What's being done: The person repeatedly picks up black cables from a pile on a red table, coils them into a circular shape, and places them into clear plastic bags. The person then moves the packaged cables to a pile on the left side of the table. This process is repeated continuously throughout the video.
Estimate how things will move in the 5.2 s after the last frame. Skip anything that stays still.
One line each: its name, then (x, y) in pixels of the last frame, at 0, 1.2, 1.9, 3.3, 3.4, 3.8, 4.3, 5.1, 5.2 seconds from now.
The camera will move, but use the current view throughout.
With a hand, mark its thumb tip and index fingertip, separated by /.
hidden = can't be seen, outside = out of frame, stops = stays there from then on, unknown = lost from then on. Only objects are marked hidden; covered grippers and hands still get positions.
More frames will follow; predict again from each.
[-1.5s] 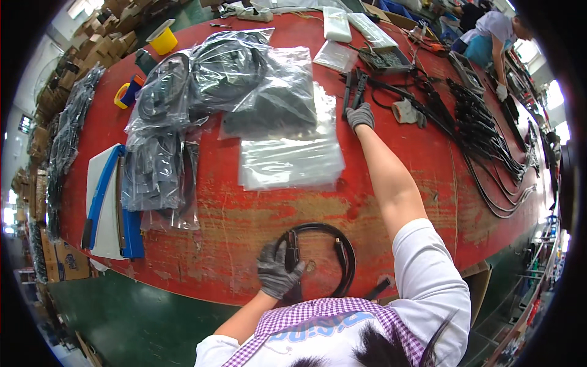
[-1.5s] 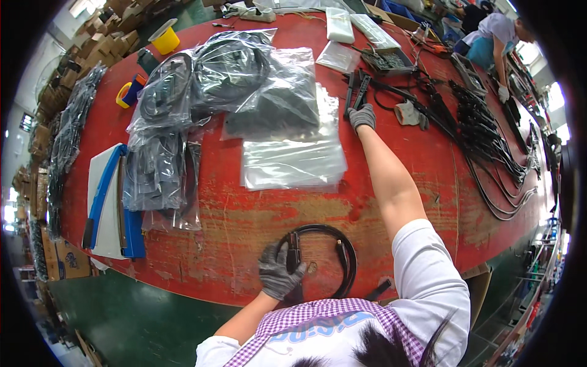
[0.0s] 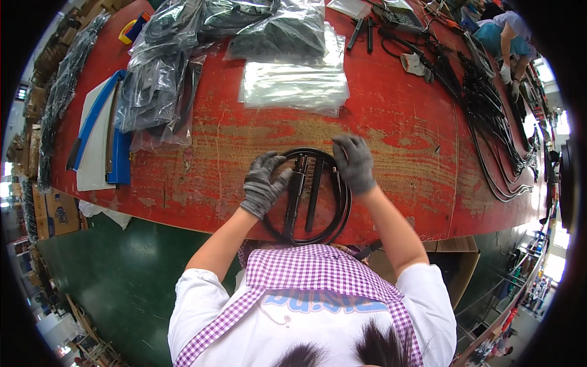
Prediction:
black welding cable with electrode holder: (305, 196) (304, 193) (304, 193) hidden hidden (236, 114) (157, 65) stops
black wire brush hammer: (314, 194) (314, 194) (314, 194) hidden hidden (212, 149) hidden hidden hidden
clear plastic bag: hidden (289, 97) (289, 93) (254, 181) (272, 192) (233, 96) (156, 74) stops
left hand: (286, 172)/(282, 158) (268, 112)/(263, 113) (270, 108)/(274, 99) (202, 214)/(206, 214) (184, 224)/(184, 220) (111, 101)/(115, 94) (73, 168)/(78, 157) (322, 366)/(356, 354) (335, 360)/(367, 347)
right hand: (333, 148)/(336, 137) (305, 74)/(313, 79) (308, 118)/(308, 99) (358, 211)/(350, 195) (389, 222)/(378, 208) (289, 25)/(271, 19) (234, 160)/(225, 156) (382, 181)/(377, 174) (403, 165)/(399, 159)

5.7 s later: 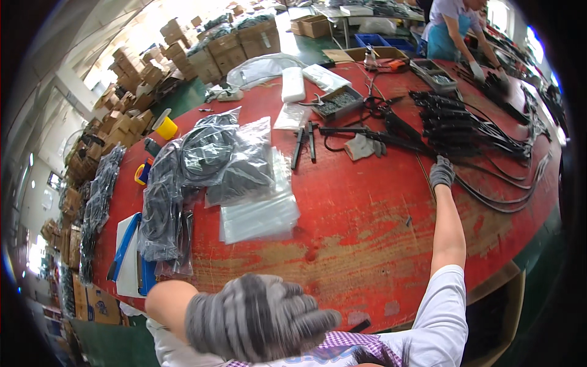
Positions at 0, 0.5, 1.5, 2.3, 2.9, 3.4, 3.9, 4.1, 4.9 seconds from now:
black welding cable with electrode holder: (438, 160) (423, 156) (255, 231) (306, 292) (266, 280) (268, 308) (187, 261) (219, 309) (271, 287)
left hand: (306, 341)/(325, 325) (349, 320)/(365, 306) (240, 295)/(236, 283) (243, 306)/(251, 289) (159, 283)/(163, 295) (225, 277)/(238, 283) (125, 259)/(138, 267) (195, 262)/(212, 267) (302, 326)/(294, 320)
right hand: (429, 163)/(435, 156) (423, 157)/(426, 161) (258, 217)/(277, 208) (266, 291)/(264, 280) (309, 268)/(320, 262) (229, 311)/(241, 297) (356, 256)/(368, 252) (279, 300)/(289, 295) (307, 273)/(319, 258)

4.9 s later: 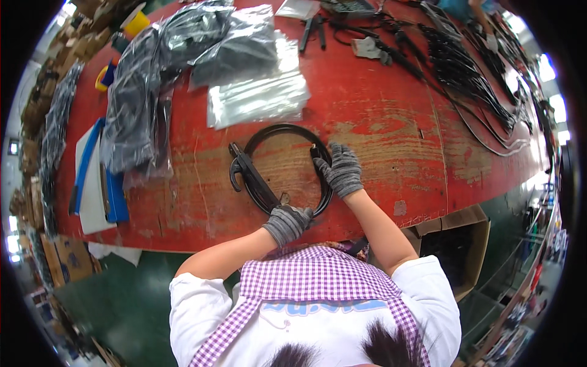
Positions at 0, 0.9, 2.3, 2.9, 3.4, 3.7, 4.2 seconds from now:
black welding cable with electrode holder: (283, 172) (284, 196) stops
black wire brush hammer: (306, 34) (306, 34) (366, 114) (357, 121) (297, 191) (285, 190) (285, 190)
left hand: (312, 223)/(302, 216) (271, 196)/(251, 172) (304, 134)/(296, 119) (268, 149)/(269, 143) (185, 306)/(162, 294) (206, 205)/(199, 191) (272, 151)/(267, 149)
right hand: (319, 160)/(331, 146) (318, 180)/(320, 161) (374, 160)/(354, 148) (362, 161)/(344, 152) (319, 214)/(309, 215) (303, 213)/(296, 207) (309, 175)/(314, 163)

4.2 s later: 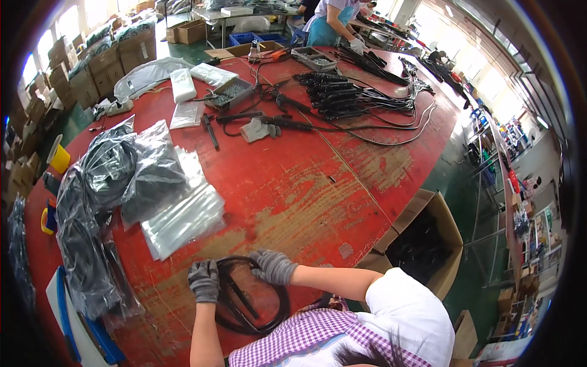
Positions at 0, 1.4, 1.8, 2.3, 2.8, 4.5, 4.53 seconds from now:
clear plastic bag: hidden (182, 228) (180, 229) (188, 231) (182, 233) (224, 278) (225, 279)
left hand: (213, 263)/(209, 263) (168, 300)/(170, 300) (172, 237)/(180, 233) (182, 250)/(183, 255) (199, 252)/(188, 245) (225, 331)/(218, 321) (228, 330)/(221, 321)
right hand: (253, 270)/(252, 257) (181, 222)/(185, 217) (179, 224)/(185, 217) (201, 244)/(204, 235) (186, 225)/(192, 219) (282, 295)/(277, 293) (283, 297)/(279, 296)

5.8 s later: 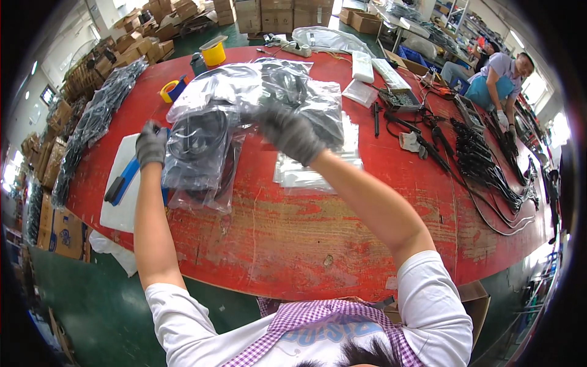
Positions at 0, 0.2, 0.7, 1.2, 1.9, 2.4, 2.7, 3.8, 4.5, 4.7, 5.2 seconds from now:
black welding cable with electrode holder: (459, 182) (459, 182) (459, 182) (446, 186) (407, 219) (375, 205) (357, 249) (378, 222) (327, 245) (326, 246) (323, 259)
left hand: (160, 128)/(156, 127) (197, 161)/(193, 159) (332, 251)/(335, 245) (317, 252)/(319, 241) (369, 223)/(373, 229) (219, 169)/(228, 185) (305, 206)/(309, 233) (370, 256)/(365, 249) (302, 230)/(287, 207) (312, 239)/(294, 214) (317, 256)/(307, 232)
right hand: (263, 132)/(257, 121) (291, 207)/(287, 203) (427, 182)/(429, 178) (435, 171)/(440, 168) (365, 242)/(372, 224) (396, 243)/(402, 243) (357, 223)/(362, 218) (405, 202)/(378, 200) (351, 235)/(355, 219) (349, 233)/(352, 219) (355, 228)/(360, 213)

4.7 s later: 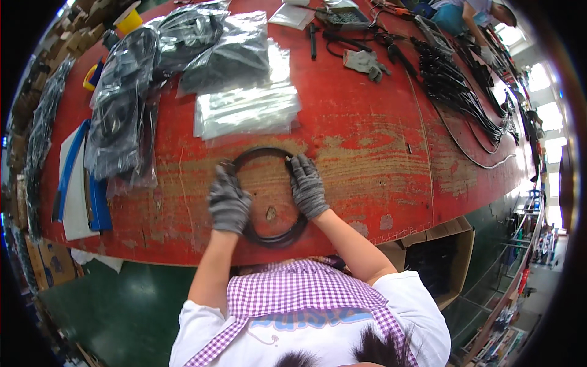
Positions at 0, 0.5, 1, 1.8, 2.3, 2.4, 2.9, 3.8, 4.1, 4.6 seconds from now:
black welding cable with electrode holder: (266, 196) (263, 212) (271, 199) (264, 212) stops
black wire brush hammer: (313, 41) (313, 41) (317, 43) (265, 211) (269, 220) stops
clear plastic bag: hidden hidden hidden hidden (240, 112) (240, 112) (243, 116) (236, 114) (236, 119) (272, 148)
left hand: (248, 192)/(221, 168) (257, 210)/(239, 186) (256, 200)/(245, 184) (249, 212)/(235, 190) (233, 196)/(225, 185) (217, 194)/(214, 187) (218, 186)/(219, 181) (231, 131)/(227, 124) (216, 120)/(212, 114) (230, 170)/(241, 154)
right hand: (293, 176)/(292, 158) (295, 170)/(301, 151) (307, 59)/(318, 51) (267, 251)/(268, 244) (262, 115)/(264, 112) (251, 116)/(252, 111) (254, 132)/(256, 126) (238, 98)/(248, 96) (243, 127)/(240, 117) (312, 187)/(303, 170)

